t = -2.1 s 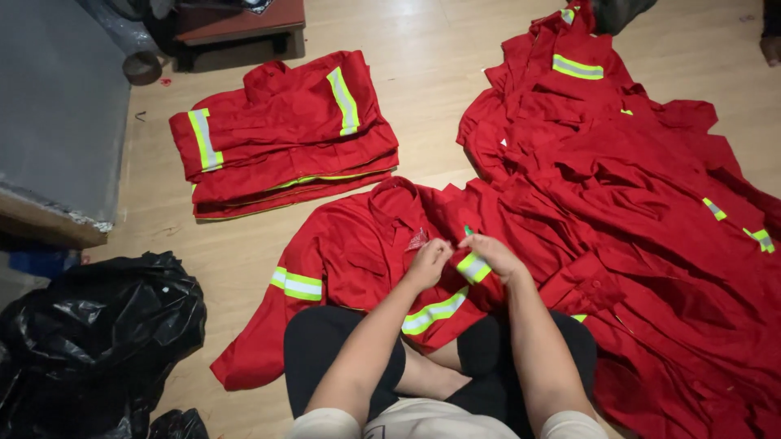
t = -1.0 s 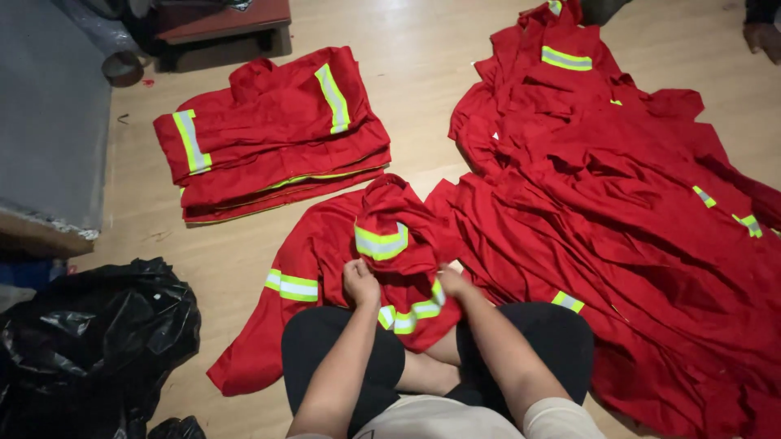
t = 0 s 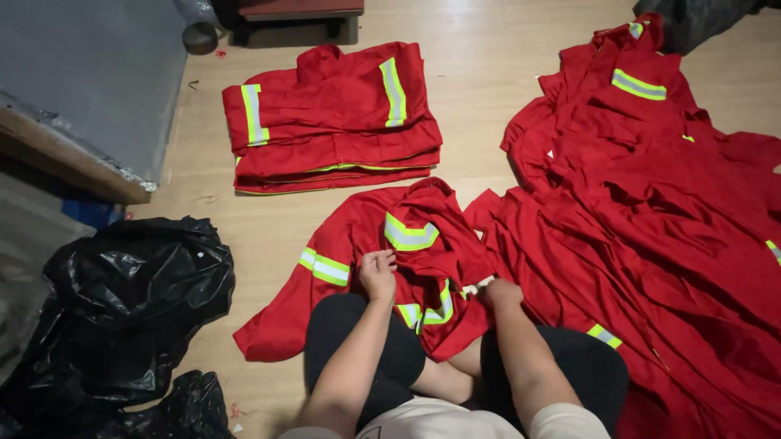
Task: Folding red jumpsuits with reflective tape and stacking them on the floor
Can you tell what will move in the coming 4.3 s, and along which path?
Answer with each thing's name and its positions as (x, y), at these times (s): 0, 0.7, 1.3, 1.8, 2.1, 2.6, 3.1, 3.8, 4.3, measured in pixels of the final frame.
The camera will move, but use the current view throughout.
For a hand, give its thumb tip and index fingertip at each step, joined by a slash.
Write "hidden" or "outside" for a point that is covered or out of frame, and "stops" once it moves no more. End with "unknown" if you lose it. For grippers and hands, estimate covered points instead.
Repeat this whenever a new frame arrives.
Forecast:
small black thread snips: hidden (499, 278) (431, 246) (431, 243) (430, 243) (424, 248) (414, 256) stops
left hand: (381, 252)/(384, 254) (391, 238)/(389, 239) (402, 244)/(403, 248) (413, 252)/(403, 252) (413, 260)/(410, 261) (392, 244)/(396, 246) (397, 246)/(401, 249) stops
right hand: (495, 287)/(495, 290) (493, 281)/(494, 281) (417, 251)/(425, 258) (420, 247)/(428, 254) (419, 246)/(428, 253) (421, 255)/(425, 246) (414, 264)/(417, 256) (410, 265)/(414, 258) (408, 265)/(411, 259)

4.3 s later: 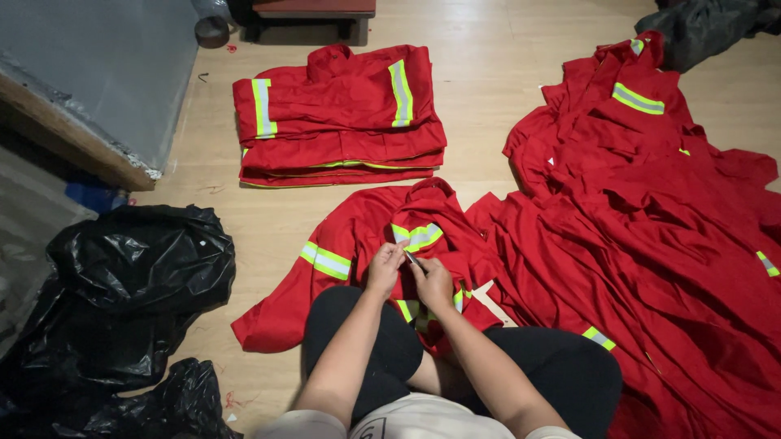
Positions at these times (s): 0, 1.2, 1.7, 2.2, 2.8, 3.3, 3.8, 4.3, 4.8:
red jumpsuit top with reflective tape and chest logo: (403, 256) (411, 257) (424, 256) stops
left hand: (401, 246)/(402, 250) (432, 278)/(444, 269) (413, 269)/(416, 261) (421, 277)/(430, 270) (408, 254)/(404, 244) (369, 225)/(374, 228) (433, 271)/(426, 271) (431, 285)/(428, 275) (433, 271)/(432, 274)
right hand: (411, 264)/(413, 258) (476, 265)/(475, 251) (541, 248)/(579, 250) (436, 279)/(444, 257) (445, 277)/(456, 264) (446, 278)/(455, 267) (437, 270)/(437, 267) (440, 289)/(432, 269) (437, 268)/(437, 265)

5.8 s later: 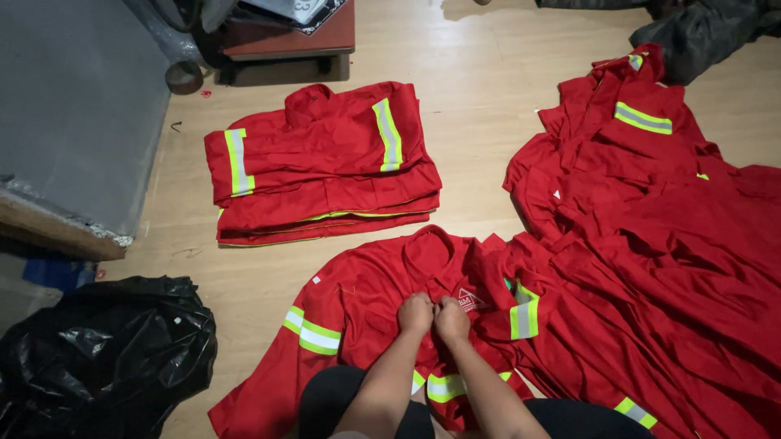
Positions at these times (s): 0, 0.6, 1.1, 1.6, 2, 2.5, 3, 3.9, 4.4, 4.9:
red jumpsuit top with reflective tape and chest logo: (423, 310) (423, 310) (435, 328) (437, 331) (437, 333) (436, 332) (436, 332) (435, 325) stops
left hand: (431, 302)/(431, 304) (434, 310)/(435, 307) (450, 340)/(453, 338) (452, 345)/(448, 339) (448, 339)/(443, 329) (446, 338)/(438, 323) (447, 338)/(433, 320) (429, 317)/(406, 287) (447, 341)/(443, 337) (437, 342)/(440, 340)
right hand: (436, 306)/(438, 307) (437, 312)/(436, 313) (454, 343)/(456, 341) (449, 345)/(453, 345) (445, 355)/(448, 355) (446, 353)/(450, 353) (450, 348)/(454, 350) (447, 362)/(455, 341) (452, 340)/(452, 339) (446, 344)/(450, 340)

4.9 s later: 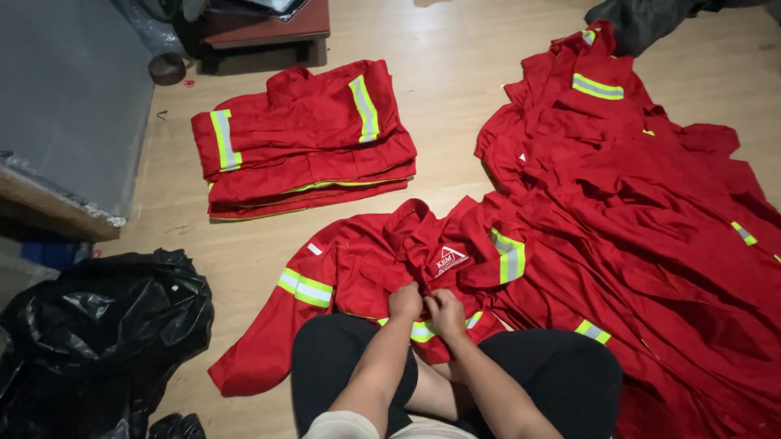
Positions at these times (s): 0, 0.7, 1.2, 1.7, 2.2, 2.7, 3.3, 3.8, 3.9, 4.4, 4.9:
left hand: (417, 294)/(419, 294) (424, 291)/(424, 288) (424, 294)/(425, 290) (425, 295)/(428, 291) (426, 289)/(428, 284) (425, 292)/(420, 274) (423, 294)/(417, 273) (424, 293)/(418, 281) (422, 292)/(415, 279) (423, 290)/(406, 274) (423, 293)/(420, 281)
right hand: (425, 297)/(429, 293) (434, 291)/(436, 289) (431, 301)/(429, 295) (432, 295)/(433, 292) (440, 289)/(437, 285) (437, 291)/(435, 288) (435, 294)/(432, 292) (426, 300)/(427, 298) (425, 300)/(427, 298) (423, 300)/(424, 297) (429, 296)/(429, 298)

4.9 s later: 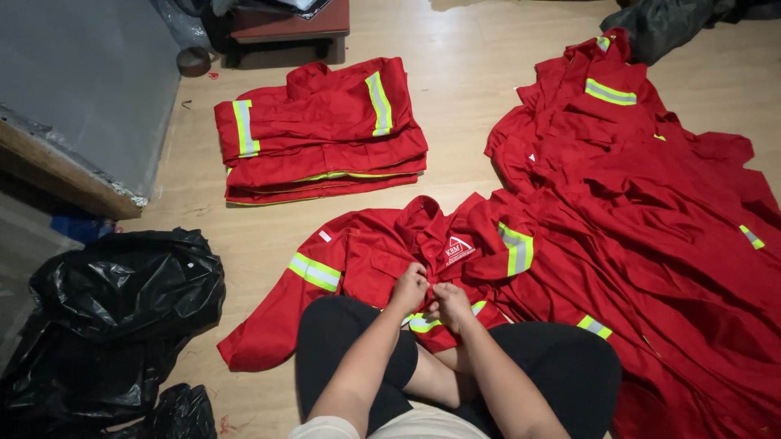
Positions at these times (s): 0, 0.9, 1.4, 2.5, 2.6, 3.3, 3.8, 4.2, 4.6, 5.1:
left hand: (427, 282)/(424, 271) (419, 286)/(405, 283) (412, 268)/(407, 262) (425, 275)/(424, 270) (428, 261)/(426, 251) (423, 285)/(422, 278) (414, 272)/(412, 265) (420, 275)/(416, 263) (402, 268)/(400, 262) (419, 278)/(410, 258)
right hand: (433, 285)/(433, 288) (409, 313)/(421, 303) (407, 297)/(424, 288) (450, 273)/(446, 267) (448, 264)/(444, 260) (429, 291)/(439, 283) (415, 297)/(430, 291) (434, 270)/(434, 263) (428, 281)/(435, 270) (427, 278)/(429, 261)

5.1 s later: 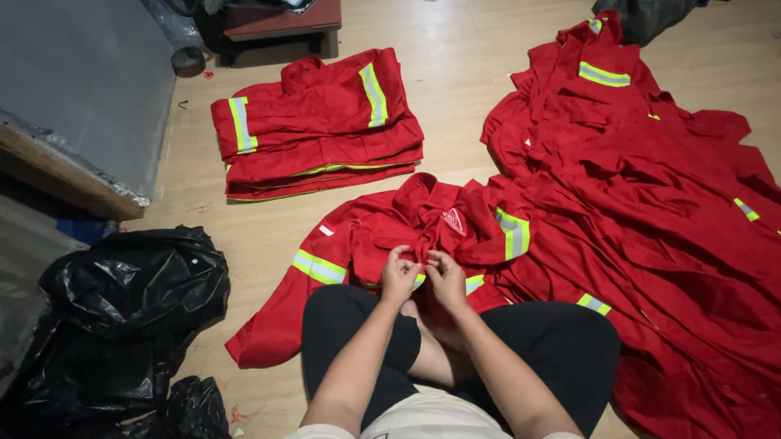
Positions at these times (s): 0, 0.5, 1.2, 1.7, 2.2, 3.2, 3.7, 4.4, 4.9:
left hand: (419, 266)/(409, 247) (419, 268)/(411, 251) (420, 270)/(414, 253) (419, 268)/(413, 252) (417, 263)/(411, 250) (411, 263)/(415, 254) (411, 261)/(415, 253) (416, 260)/(417, 260) (422, 270)/(425, 269)
right hand: (427, 266)/(428, 249) (434, 267)/(435, 255) (433, 265)/(437, 252) (434, 263)/(428, 247) (429, 264)/(428, 258) (419, 265)/(420, 268) (422, 261)/(422, 263) stops

